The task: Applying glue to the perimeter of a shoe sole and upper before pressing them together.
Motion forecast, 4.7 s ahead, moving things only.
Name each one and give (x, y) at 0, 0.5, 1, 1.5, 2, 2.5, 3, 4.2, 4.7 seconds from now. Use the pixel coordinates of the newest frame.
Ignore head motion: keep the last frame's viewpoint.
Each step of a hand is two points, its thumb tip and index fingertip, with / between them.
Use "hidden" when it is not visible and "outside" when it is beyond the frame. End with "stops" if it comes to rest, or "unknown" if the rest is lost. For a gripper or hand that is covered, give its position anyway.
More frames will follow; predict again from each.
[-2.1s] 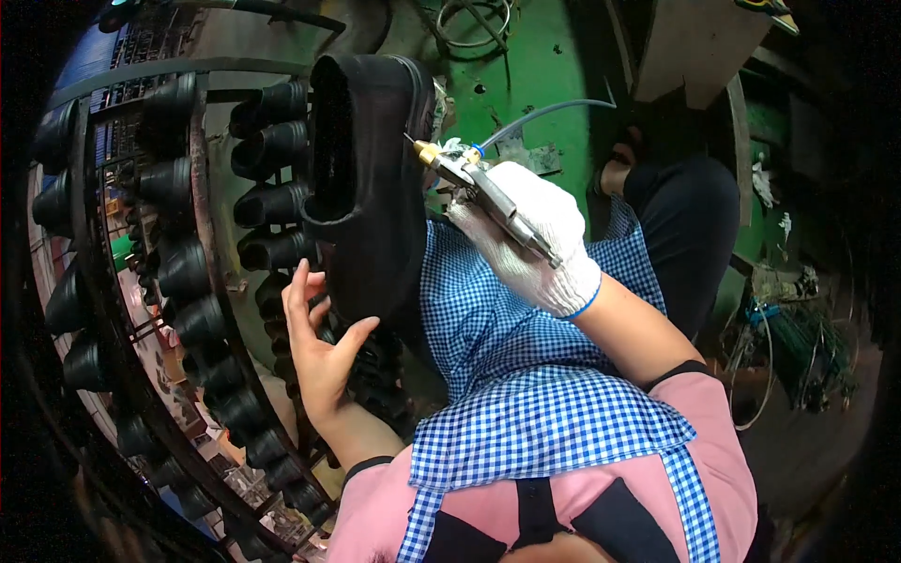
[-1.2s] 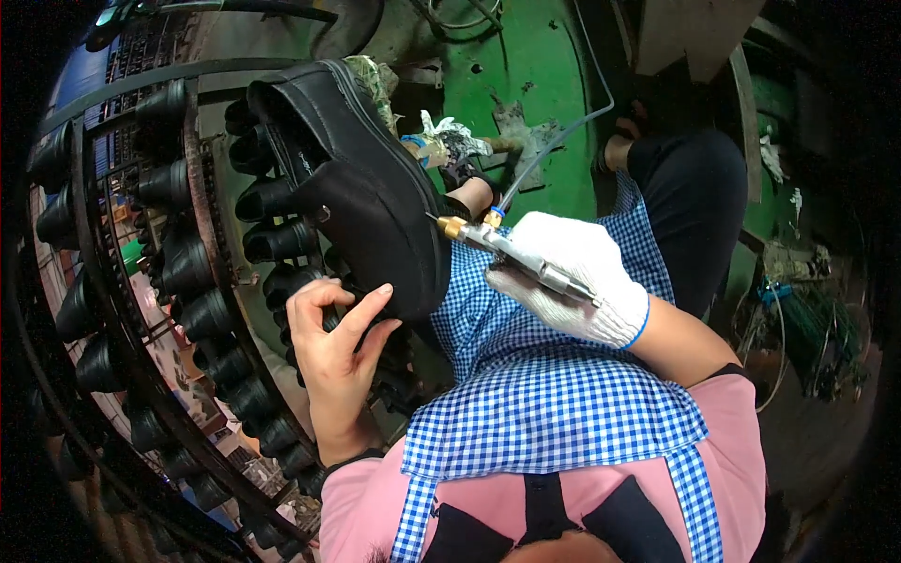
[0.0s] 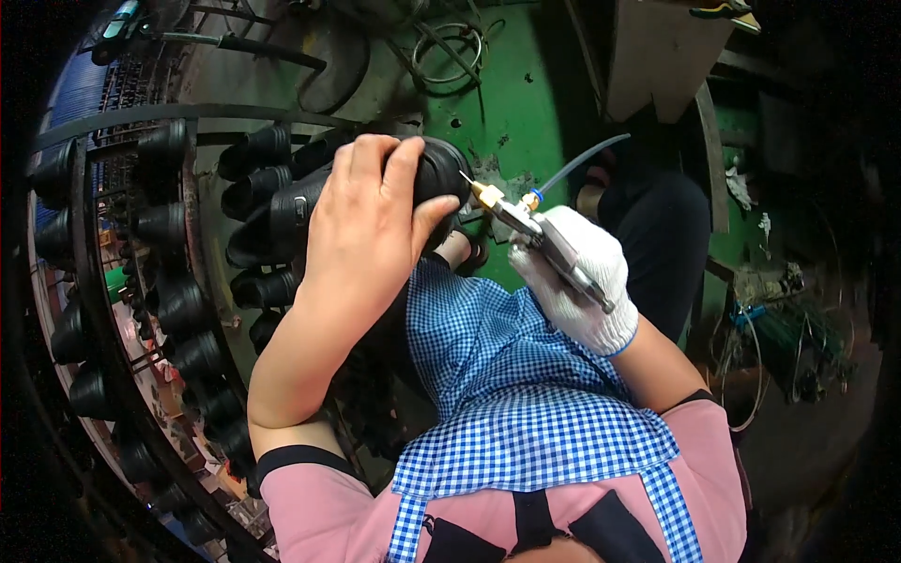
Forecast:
metal glue gun with hose: (538, 236) (455, 165) (430, 214) (420, 266) (416, 312) (431, 348) (567, 222) (449, 200) (476, 169)
black slip-on shoe: (345, 204) (334, 219) (330, 231) (333, 234) (337, 233) (343, 229) (324, 232) (224, 540) (214, 505)
tape-wrapped swivel shoe stand: hidden (385, 235) (389, 194) (390, 184) (385, 192) (389, 198) (382, 190) stops
left hand: (440, 198)/(412, 143) (377, 110)/(328, 112) (348, 97)/(301, 112) (331, 95)/(287, 108) (326, 93)/(284, 115) (326, 91)/(292, 116) (246, 211)/(250, 187) outside (239, 549)/(242, 554)
right hand: (506, 256)/(517, 240) (422, 183)/(431, 166) (403, 226)/(410, 207) (398, 281)/(411, 268) (405, 322)/(417, 306) (421, 358)/(432, 337) (532, 242)/(541, 200) (424, 196)/(440, 148) (448, 174)/(457, 120)

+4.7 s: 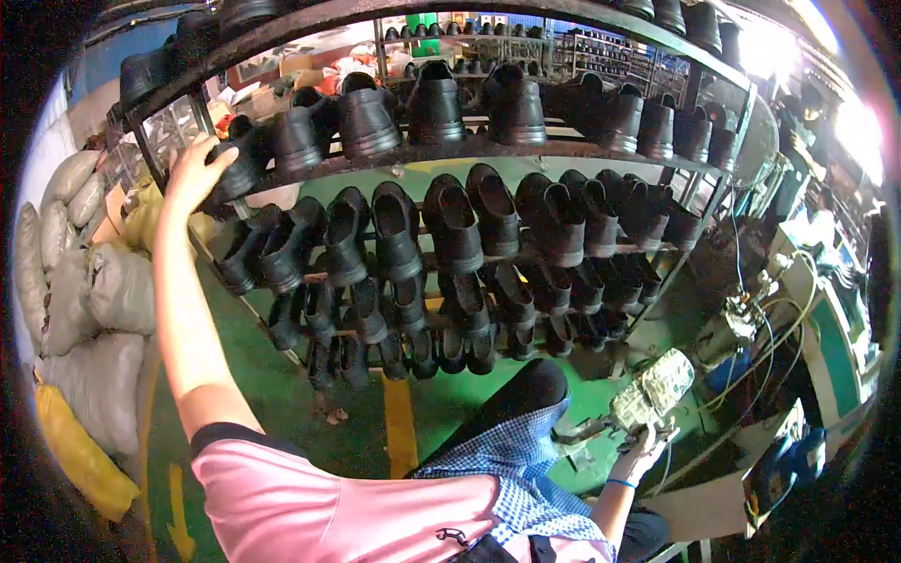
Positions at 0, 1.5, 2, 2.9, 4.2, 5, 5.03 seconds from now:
metal glue gun with hose: (649, 438) (611, 445) (632, 485) (625, 494) (684, 440) (647, 444) (646, 444)
black slip-on shoe: (244, 158) (648, 382) (650, 385) (650, 389) (646, 386) (660, 387) (660, 387)
tape-wrapped swivel shoe stand: (653, 391) (660, 409) (663, 409) (667, 406) (659, 411) (680, 410) (680, 410)
left hand: (229, 145)/(215, 143) (605, 427)/(631, 432) (616, 427)/(636, 432) (625, 430)/(642, 436) (702, 387)/(707, 359) (631, 371)/(641, 329) (613, 384)/(632, 340)
right hand: (651, 425)/(672, 419) (604, 442)/(615, 437) (624, 478)/(623, 470) (613, 484)/(621, 484) (679, 427)/(678, 431) (639, 433)/(650, 432) (638, 433)/(649, 431)

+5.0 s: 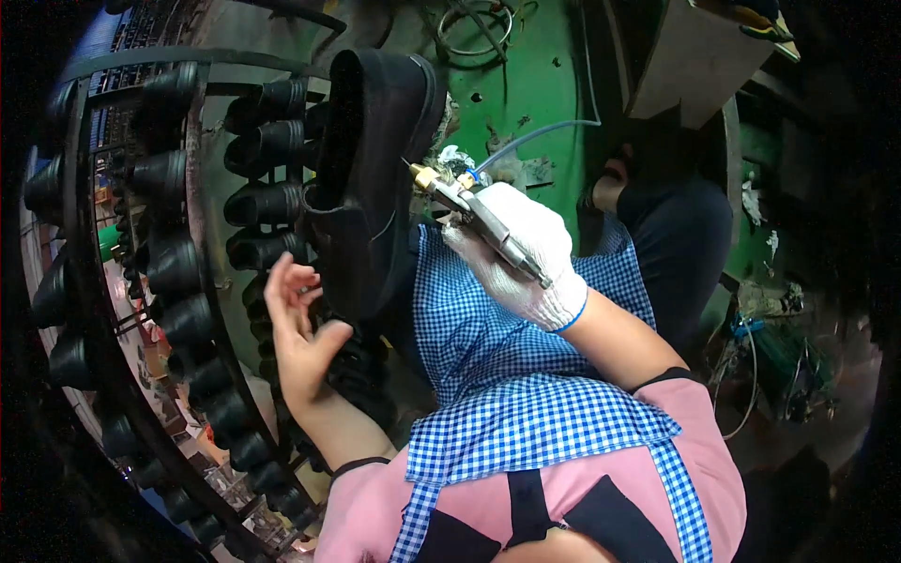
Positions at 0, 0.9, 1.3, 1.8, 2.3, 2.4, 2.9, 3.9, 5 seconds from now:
metal glue gun with hose: (481, 220) (513, 297) (552, 329) (588, 274) (528, 152) (508, 145) (478, 198) (477, 264) (585, 238)
black slip-on shoe: (369, 183) (372, 203) (383, 201) (389, 185) (378, 180) (371, 183) (364, 193) (387, 179) (379, 198)
tape-wrapped swivel shoe stand: (442, 127) (409, 132) (394, 130) (359, 138) (456, 158) (446, 163) (428, 135) (432, 129) (420, 134)
left hand: (335, 298)/(283, 240) (393, 333)/(389, 315) (414, 316)/(433, 280) (476, 227)/(490, 162) (433, 75)/(389, 67) (418, 68)/(365, 61) (376, 57)/(322, 67) (366, 57)/(316, 69) (397, 295)/(374, 280)
right hand: (449, 235)/(456, 212) (489, 314)/(503, 299) (526, 340)/(533, 318) (557, 281)/(567, 264) (490, 160)/(504, 148) (471, 157)/(485, 145) (451, 209)/(459, 188) (453, 274)/(466, 257) (561, 250)/(561, 211)

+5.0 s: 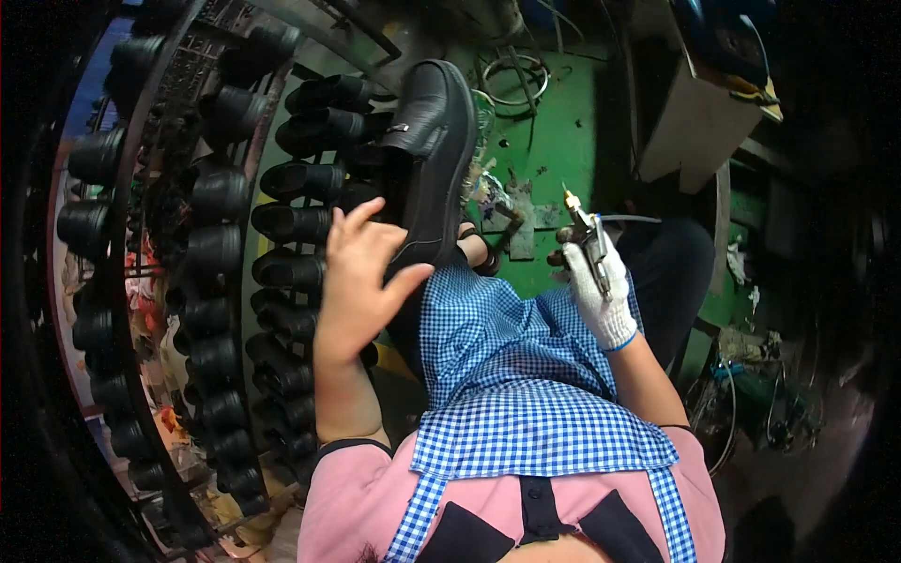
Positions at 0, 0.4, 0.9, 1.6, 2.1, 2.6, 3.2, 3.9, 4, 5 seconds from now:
metal glue gun with hose: (588, 242) (540, 166) (503, 162) (509, 167) (507, 164) (515, 174) (561, 224) (552, 237) (552, 239) (583, 210)
black slip-on shoe: (427, 162) (303, 320) (181, 536) (162, 476) hidden hidden hidden hidden hidden hidden
black slip-on shoe: hidden hidden hidden (183, 512) (293, 474) (428, 124) (417, 149) (406, 155) (406, 156) (424, 159)
tape-wrapped swivel shoe stand: (479, 138) (479, 138) (479, 138) (479, 138) (479, 138) (479, 138) (464, 151) (460, 139) (461, 140) (514, 115)
left hand: (421, 253)/(403, 236) (301, 412)/(288, 384) outside (181, 523)/(179, 528) (257, 522)/(268, 526) (431, 224)/(415, 212) (411, 256)/(444, 226) (422, 250)/(448, 225) (422, 249)/(448, 225) (483, 160)/(498, 105)
right hand: (567, 249)/(570, 217) (518, 179)/(523, 160) (476, 150)/(500, 108) (489, 144)/(513, 105) (488, 163)/(497, 125) (486, 190)/(506, 137) (536, 227)/(529, 213) (519, 255)/(522, 235) (518, 256)/(522, 235) (548, 214)/(558, 201)

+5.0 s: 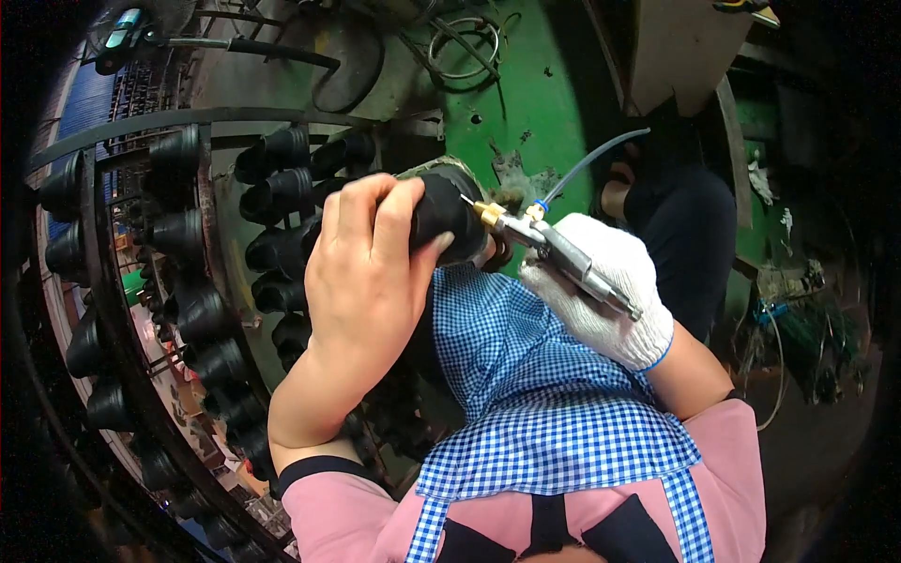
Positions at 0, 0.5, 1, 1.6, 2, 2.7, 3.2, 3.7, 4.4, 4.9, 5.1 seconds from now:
metal glue gun with hose: (559, 253) (475, 180) (477, 244) (486, 280) (526, 315) (587, 328) (575, 228) (477, 219) (469, 298) (489, 296) (477, 279)
black slip-on shoe: (387, 225) (372, 238) (370, 244) (370, 244) (376, 255) (390, 244) (402, 189) (368, 233) (372, 227) stops
tape-wrapped swivel shoe stand: (448, 169) (419, 189) (410, 175) (410, 175) (387, 179) (371, 183) (404, 178) (423, 176) (417, 171) (411, 167) (413, 163)
left hand: (431, 236)/(417, 181) (368, 135)/(319, 135) (345, 336)/(283, 265) (407, 375)/(371, 353) (419, 375)/(416, 354) (468, 324)/(485, 254) (463, 171)/(419, 137) (377, 102)/(323, 116) (362, 92)/(310, 107) (349, 89)/(302, 112) (355, 88)/(306, 111)
right hand: (518, 274)/(529, 249) (441, 202)/(448, 180) (447, 257)/(461, 244) (459, 299)/(467, 277) (506, 333)/(518, 320) (553, 343)/(565, 322) (534, 244)/(540, 218) (446, 234)/(460, 215) (452, 304)/(454, 287) (467, 313)/(470, 286) (451, 298)/(455, 269)

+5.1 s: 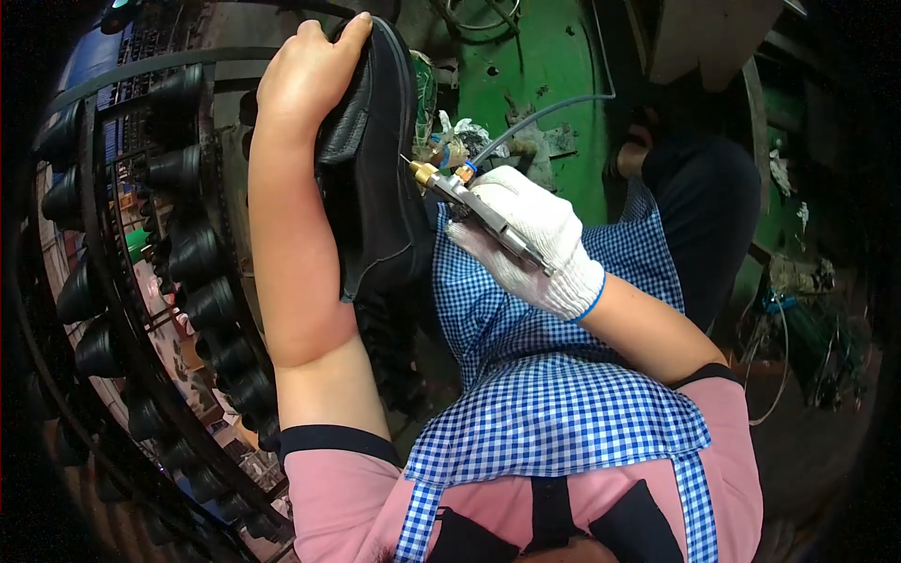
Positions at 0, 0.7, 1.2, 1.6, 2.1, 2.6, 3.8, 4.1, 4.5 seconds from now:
metal glue gun with hose: (481, 214) (488, 294) (511, 186) (453, 133) (451, 148) (531, 152) (518, 146) (520, 180) (529, 139)
black slip-on shoe: (374, 158) (375, 159) (365, 153) (355, 163) (364, 161) (349, 166) (379, 186) (373, 199) (374, 199)
tape-wrapped swivel shoe stand: (422, 101) (421, 115) (383, 208) stops
left hand: (364, 19)/(313, 45) (348, 27)/(305, 28) (354, 205)/(347, 199) (357, 212)/(356, 176) (366, 211)/(365, 175) (348, 216)/(341, 178) (394, 256)/(377, 219) (358, 222)/(382, 194) (346, 231)/(377, 226)
right hand: (451, 233)/(458, 201) (470, 304)/(480, 285) (474, 214)/(486, 179) (402, 157)/(425, 134) (404, 177)/(422, 148) (478, 173)/(476, 135) (494, 161)/(498, 121) (498, 187)/(499, 165) (511, 153)/(498, 130)

